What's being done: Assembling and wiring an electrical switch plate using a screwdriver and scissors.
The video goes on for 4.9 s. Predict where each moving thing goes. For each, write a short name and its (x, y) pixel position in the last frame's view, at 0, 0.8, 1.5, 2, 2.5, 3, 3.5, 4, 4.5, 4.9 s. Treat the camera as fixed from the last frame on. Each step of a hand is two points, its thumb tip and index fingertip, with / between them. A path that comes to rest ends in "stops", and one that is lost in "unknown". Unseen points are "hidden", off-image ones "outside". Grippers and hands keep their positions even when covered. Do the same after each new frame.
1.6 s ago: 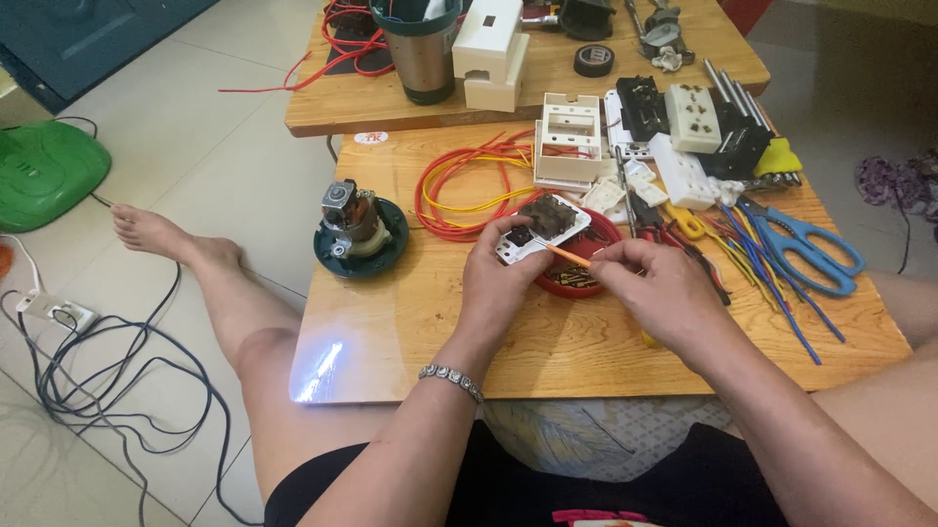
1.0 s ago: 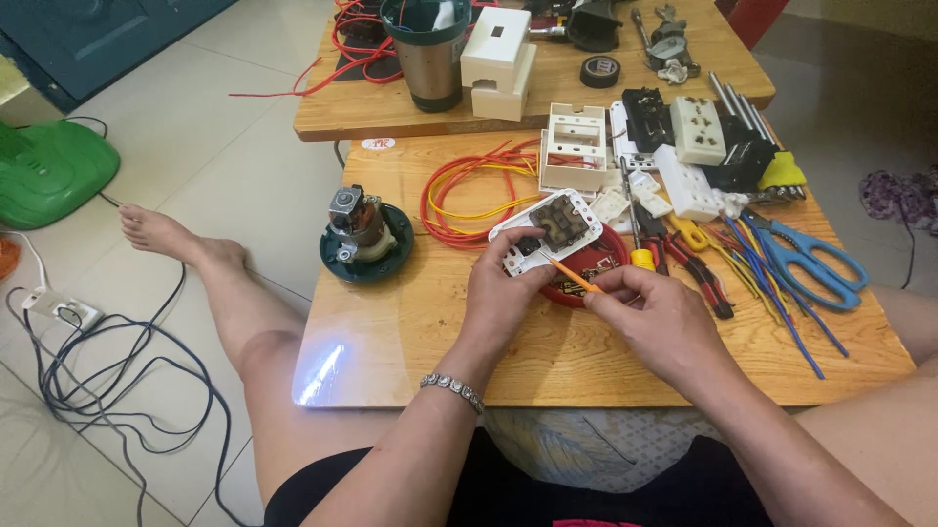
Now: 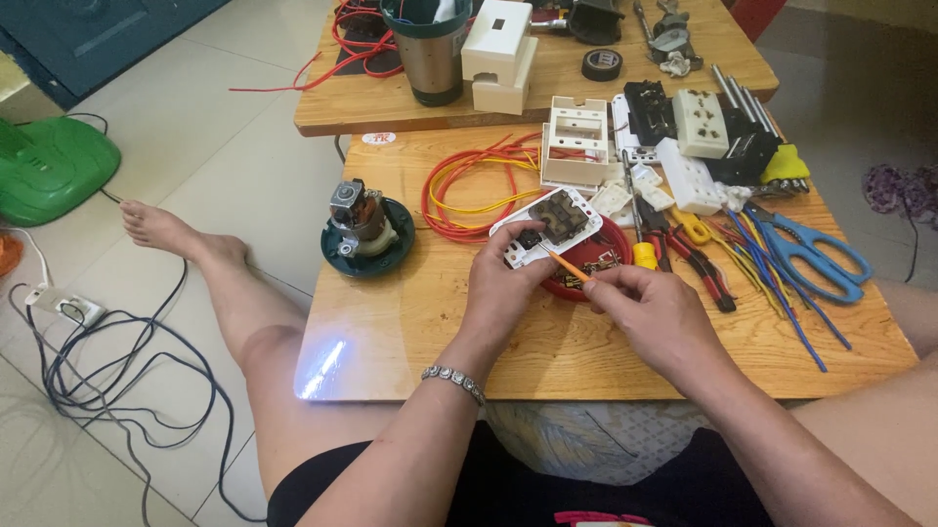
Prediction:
right hand: (592, 294)/(589, 295) (593, 287)/(590, 285) (592, 287)/(590, 280) (588, 292)/(586, 285) (591, 286)/(582, 294) (587, 283)/(573, 298) (587, 273)/(572, 296) (576, 285)/(576, 287) (584, 273)/(575, 288) (586, 272)/(574, 293)

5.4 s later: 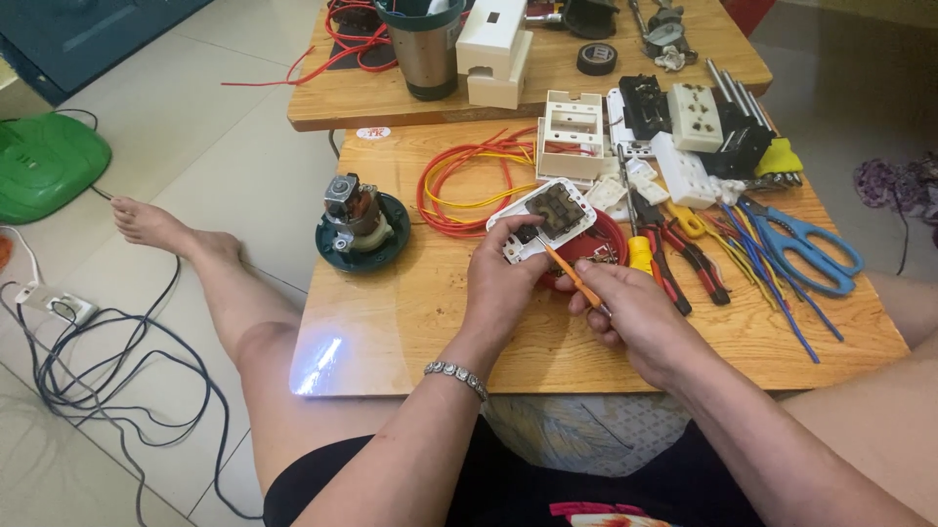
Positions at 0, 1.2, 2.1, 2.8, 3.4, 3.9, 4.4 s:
right hand: (582, 263)/(566, 282) (569, 264)/(563, 275) (578, 291)/(573, 280) (573, 280)/(564, 277) (572, 278)/(565, 275) stops

